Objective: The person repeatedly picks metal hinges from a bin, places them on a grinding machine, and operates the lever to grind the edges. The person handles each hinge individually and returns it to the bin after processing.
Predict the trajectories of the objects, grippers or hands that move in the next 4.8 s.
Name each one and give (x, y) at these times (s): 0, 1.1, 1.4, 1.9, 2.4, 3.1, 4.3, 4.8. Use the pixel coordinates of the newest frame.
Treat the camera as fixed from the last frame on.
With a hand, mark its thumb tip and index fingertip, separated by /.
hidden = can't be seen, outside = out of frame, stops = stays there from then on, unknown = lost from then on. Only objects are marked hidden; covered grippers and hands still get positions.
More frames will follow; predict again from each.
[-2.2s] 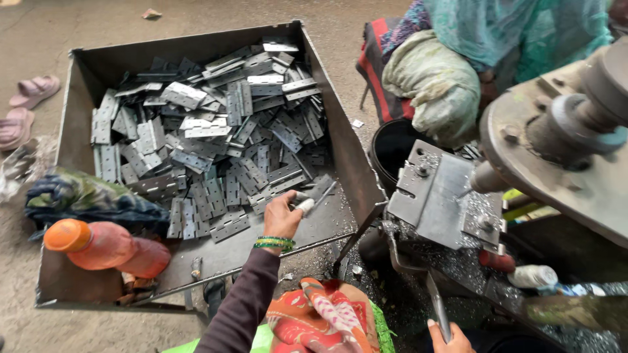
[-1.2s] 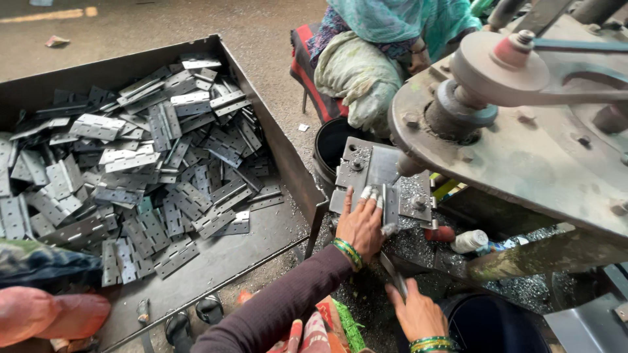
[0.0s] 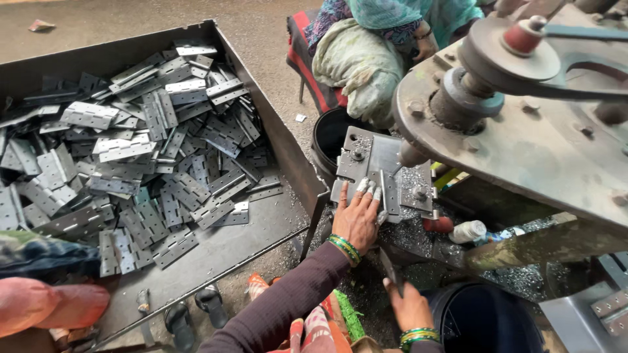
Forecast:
steel hinge: (387, 196) (382, 178) (382, 171) (383, 168) (385, 156) (385, 156) (389, 190) (387, 191)
left hand: (373, 216)/(374, 191) (370, 202)/(374, 184) (372, 190)/(374, 178) (372, 185)/(374, 174) (378, 178)/(378, 161) (376, 176)/(381, 160) (397, 229)/(393, 207) (385, 212)/(375, 192)
right hand: (388, 279)/(399, 291) (377, 288)/(389, 299) (392, 286)/(401, 292) (388, 289)/(397, 298) (384, 289)/(394, 292) (382, 288)/(393, 296) (392, 280)/(404, 287) (392, 287)/(402, 296)

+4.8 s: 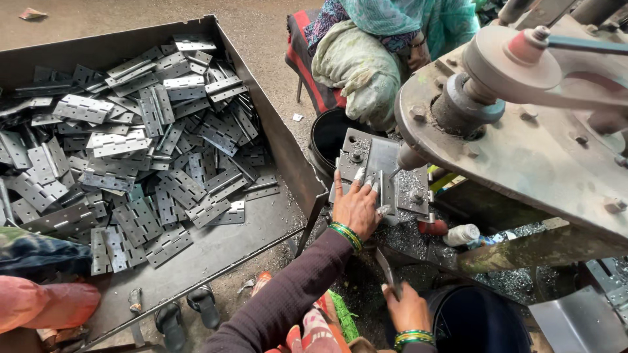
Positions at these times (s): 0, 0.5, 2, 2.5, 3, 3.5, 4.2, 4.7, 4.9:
steel hinge: (384, 193) (383, 195) (379, 168) (379, 166) (379, 159) (380, 158) (379, 158) hidden hidden
metal machine lever: (389, 274) (391, 272) (379, 281) (386, 275) (389, 272) (380, 279) (377, 282) (390, 280) (393, 275)
left hand: (381, 214)/(371, 194) (378, 219)/(372, 194) (366, 194)/(371, 178) (370, 185)/(372, 175) (369, 180)/(370, 179) (367, 187)/(371, 177) (367, 194)/(372, 183) (363, 214)/(378, 188) (324, 237)/(335, 221)
right hand: (386, 289)/(395, 298) (388, 286)/(398, 294) (372, 287)/(383, 297) (383, 289)/(392, 300) (386, 284)/(396, 293) (376, 289)/(385, 296) (372, 293)/(381, 304) (385, 292)/(395, 296) (386, 286)/(393, 288)

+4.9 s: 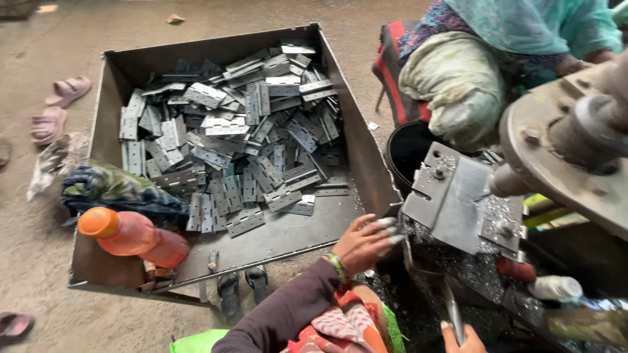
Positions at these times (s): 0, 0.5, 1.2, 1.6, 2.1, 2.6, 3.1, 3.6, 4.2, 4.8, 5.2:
steel hinge: (300, 176) (303, 178) (317, 195) (310, 188) (312, 217) (314, 215) (314, 212) (339, 207) (460, 226) (461, 219) (461, 220)
steel hinge: (283, 198) (283, 198) (283, 198) (283, 198) (286, 198) (288, 197) (290, 197) (297, 199) stops
left hand: (385, 249)/(401, 236) (307, 192)/(304, 174) (314, 216)/(306, 194) (312, 200)/(312, 190) (302, 214)/(292, 197) (309, 222)/(297, 198) (310, 217)/(299, 197) (329, 213)/(324, 197) (427, 229)/(441, 223) (446, 246)/(446, 209) (446, 246)/(443, 217)

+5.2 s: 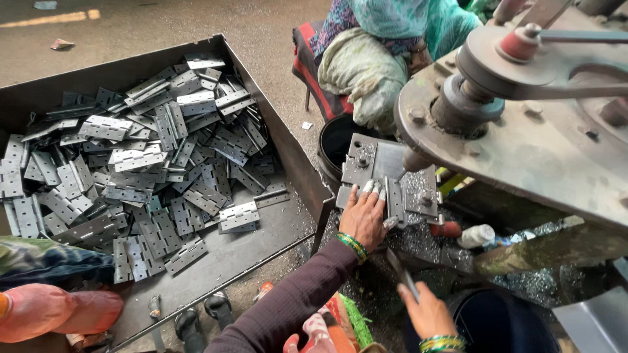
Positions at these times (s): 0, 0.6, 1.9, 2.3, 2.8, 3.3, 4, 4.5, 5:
steel hinge: (391, 199) (391, 197) (390, 173) (388, 162) (393, 199) (397, 197) (392, 199) (392, 198) (387, 195)
metal machine lever: (403, 276) (395, 284) (399, 280) (392, 286) (403, 280) (406, 277) (403, 273) (398, 280) (393, 284)
left hand: (388, 225)/(380, 199) (380, 218)/(379, 194) (379, 191)/(382, 179) (384, 180)/(383, 168) (383, 236)/(378, 201) (393, 212)/(393, 200) (393, 221)/(379, 197) (392, 219)/(382, 194) (377, 222)/(378, 196)
right hand: (401, 288)/(412, 297) (390, 295)/(406, 297) (397, 292)/(409, 300) (388, 296)/(399, 309) (400, 292)/(410, 297) (403, 290)/(413, 296) (398, 286)/(414, 289) (395, 290)/(409, 298) (387, 292)/(398, 305)

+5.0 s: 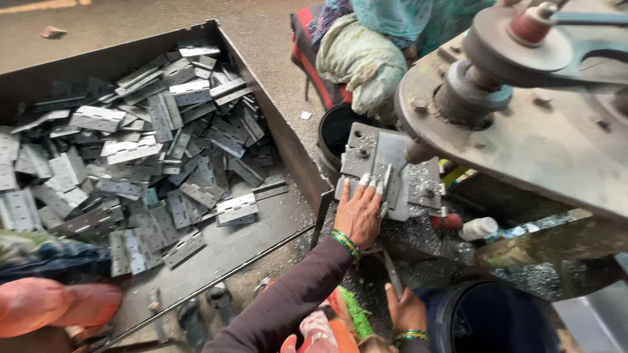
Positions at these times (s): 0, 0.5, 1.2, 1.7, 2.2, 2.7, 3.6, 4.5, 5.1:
steel hinge: (388, 186) (389, 176) (390, 175) (389, 165) (391, 167) (390, 164) (390, 161) (391, 165) (392, 155)
metal machine lever: (392, 275) (395, 274) (394, 276) (400, 271) (405, 269) (398, 273) (403, 270) (405, 268) (393, 279)
left hand: (377, 213)/(379, 187) (377, 200)/(379, 184) (378, 202)/(379, 184) (381, 187)/(380, 172) (379, 193)/(381, 180) (379, 183)/(381, 173) (376, 179)/(379, 177) (381, 188)/(383, 189) (385, 177)/(386, 173)
right hand: (386, 283)/(397, 295) (392, 284)/(405, 295) (390, 288)/(403, 298) (396, 284)/(408, 295) (404, 285)/(416, 292) (394, 288)/(407, 296) (401, 284)/(412, 290) (402, 277)/(413, 285) (387, 284)/(397, 299)

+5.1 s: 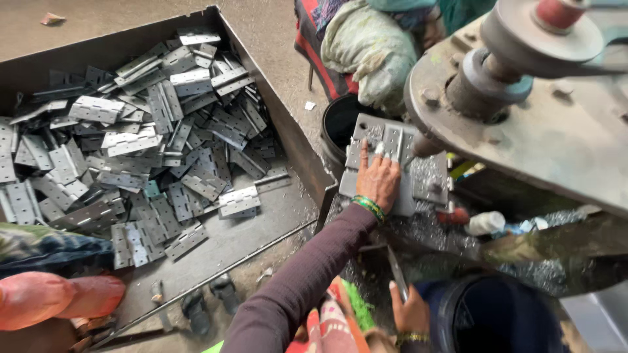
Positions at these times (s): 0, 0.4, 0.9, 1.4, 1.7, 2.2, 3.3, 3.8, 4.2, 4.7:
steel hinge: (239, 201) (239, 201) (239, 201) (243, 197) (241, 202) (241, 203) (261, 229) (384, 207) (396, 192) (397, 182)
metal machine lever: (396, 272) (402, 271) (422, 273) (419, 264) (416, 265) (411, 262) (409, 264) (405, 264) (405, 263) (407, 258)
left hand: (390, 171)/(391, 166) (384, 183)/(386, 177) (360, 233)/(372, 221) (254, 207)/(255, 196) (248, 203)/(251, 193) (255, 214)/(244, 193) (256, 231)/(255, 215) (363, 212)/(369, 198) (379, 220)/(383, 198) (388, 207)/(385, 183)
right hand: (390, 277)/(400, 292) (397, 284)/(405, 295) (414, 279)/(422, 278) (413, 276)/(421, 279) (413, 281)/(420, 282) (409, 277)/(418, 279) (405, 277)/(414, 283) (403, 278)/(410, 285) (402, 278)/(410, 283) (403, 270)/(415, 278)

